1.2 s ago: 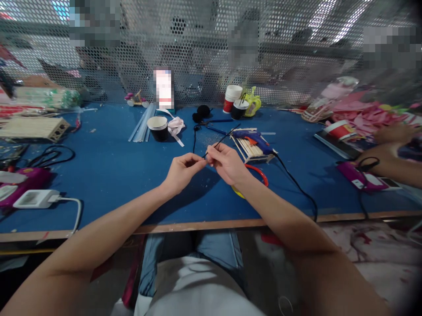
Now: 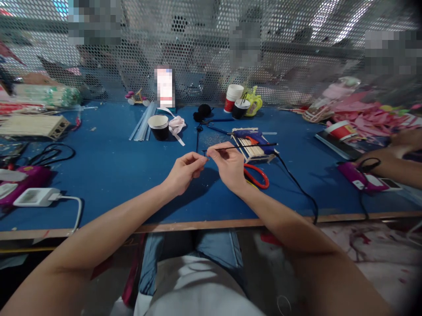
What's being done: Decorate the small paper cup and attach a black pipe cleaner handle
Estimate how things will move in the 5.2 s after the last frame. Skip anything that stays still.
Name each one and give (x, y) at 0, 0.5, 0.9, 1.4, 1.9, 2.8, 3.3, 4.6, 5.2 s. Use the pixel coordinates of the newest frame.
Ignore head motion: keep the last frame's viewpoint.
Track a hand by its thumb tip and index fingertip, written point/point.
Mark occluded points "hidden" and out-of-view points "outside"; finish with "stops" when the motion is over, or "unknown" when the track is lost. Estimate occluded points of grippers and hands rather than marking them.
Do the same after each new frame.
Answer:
black pipe cleaner: (236, 147) (234, 147) (228, 169) (214, 179) (205, 181) (192, 147) (192, 148) (192, 149) (195, 153)
left hand: (207, 159)/(204, 164) (209, 160)/(204, 166) (207, 160)/(203, 164) (201, 154)/(201, 159) (198, 152)/(196, 156) (193, 150)/(191, 152) (192, 151)/(192, 150) (192, 152)/(192, 152) (197, 156)/(196, 156)
right hand: (209, 150)/(209, 152) (207, 151)/(209, 153) (205, 159)/(204, 159) (205, 161)/(198, 163) (201, 164)/(193, 161) (206, 157)/(208, 164) (206, 160)/(209, 169) (208, 154)/(210, 153) (199, 162)/(200, 168)

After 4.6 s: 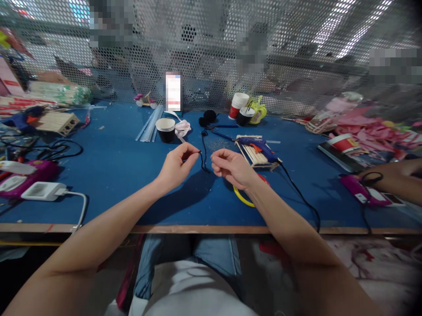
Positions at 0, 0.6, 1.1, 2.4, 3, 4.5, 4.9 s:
black pipe cleaner: (198, 153) (202, 157) (202, 156) (184, 139) (180, 135) (182, 144) (179, 170)
red and yellow scissors: (247, 189) (247, 189) (247, 189) (227, 183) (203, 185) (215, 177) (230, 175)
left hand: (199, 156)/(198, 155) (203, 160)/(201, 160) (202, 160)/(202, 159) (181, 141)/(184, 141) (179, 139)/(181, 140) (186, 144)/(186, 145) (197, 152)/(194, 152)
right hand: (214, 158)/(215, 158) (205, 165)/(206, 172) (206, 167)/(205, 173) (234, 173)/(213, 179) (210, 165)/(190, 181) (208, 161)/(203, 173) (227, 176)/(232, 167)

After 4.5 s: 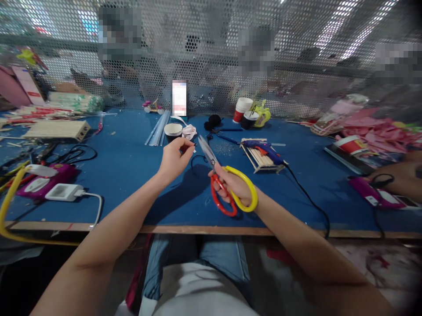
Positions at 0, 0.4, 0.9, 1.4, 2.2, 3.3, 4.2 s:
black pipe cleaner: (191, 147) (189, 172) (202, 171) (209, 163) (204, 176) (205, 167) (211, 160)
red and yellow scissors: (224, 178) (237, 177) (240, 182) stops
left hand: (194, 148)/(195, 148) (206, 155)/(202, 156) (214, 163)/(211, 163) (213, 165)/(212, 164) (216, 163)/(212, 164) (214, 161)/(211, 162) (215, 163)/(214, 164)
right hand: (216, 163)/(211, 175) (233, 179)/(238, 170) (214, 164)/(216, 163) (216, 165)/(218, 166) (216, 166)/(214, 162) (216, 164)/(217, 163) (219, 163)/(220, 165)

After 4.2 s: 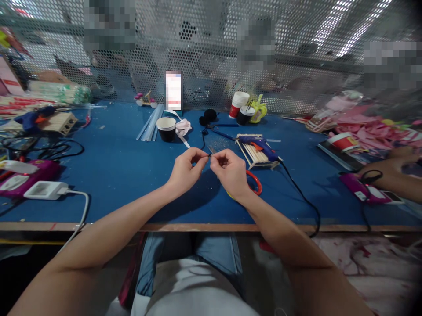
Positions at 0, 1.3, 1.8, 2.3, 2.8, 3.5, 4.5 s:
black pipe cleaner: (204, 156) (197, 156) (195, 149) (195, 149) (194, 150) (195, 149) (186, 165)
blue hot glue gun: (260, 145) (266, 128) (238, 155) (235, 158) (235, 158) (236, 157) (245, 151)
left hand: (209, 159)/(207, 160) (203, 154)/(200, 156) (198, 150)/(196, 152) stops
right hand: (212, 160)/(213, 162) (262, 143)/(270, 136) (228, 162)/(229, 161) (229, 169)/(226, 165) (230, 169)/(226, 163) (231, 170)/(227, 167) (235, 159)/(237, 162)

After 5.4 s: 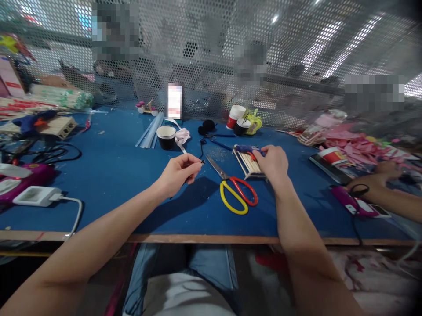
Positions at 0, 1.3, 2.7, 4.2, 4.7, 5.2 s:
black pipe cleaner: (189, 176) (198, 168) (199, 159) (196, 160) (200, 163) (201, 161)
left hand: (203, 165)/(199, 166) (206, 168)/(201, 170) (206, 157)/(201, 163) (202, 158)/(201, 159) (207, 164)/(201, 165) (207, 161)/(207, 169)
right hand: (254, 150)/(260, 152) (221, 160)/(205, 165) (219, 150)/(204, 155) (220, 154)/(209, 155) (219, 154)/(209, 158) (225, 151)/(211, 157)

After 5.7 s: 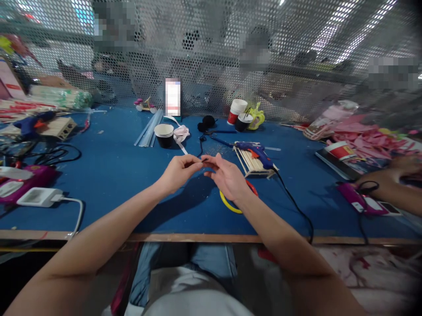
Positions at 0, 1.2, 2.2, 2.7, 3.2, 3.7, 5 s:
black pipe cleaner: (199, 162) (201, 167) (198, 165) (198, 169) (194, 171) (197, 169) (193, 173)
right hand: (218, 154)/(205, 158) (210, 160)/(205, 160) (216, 155)/(214, 165) (207, 164)/(209, 175) (210, 160)/(212, 175) (210, 162)/(207, 165) (211, 171)/(210, 173)

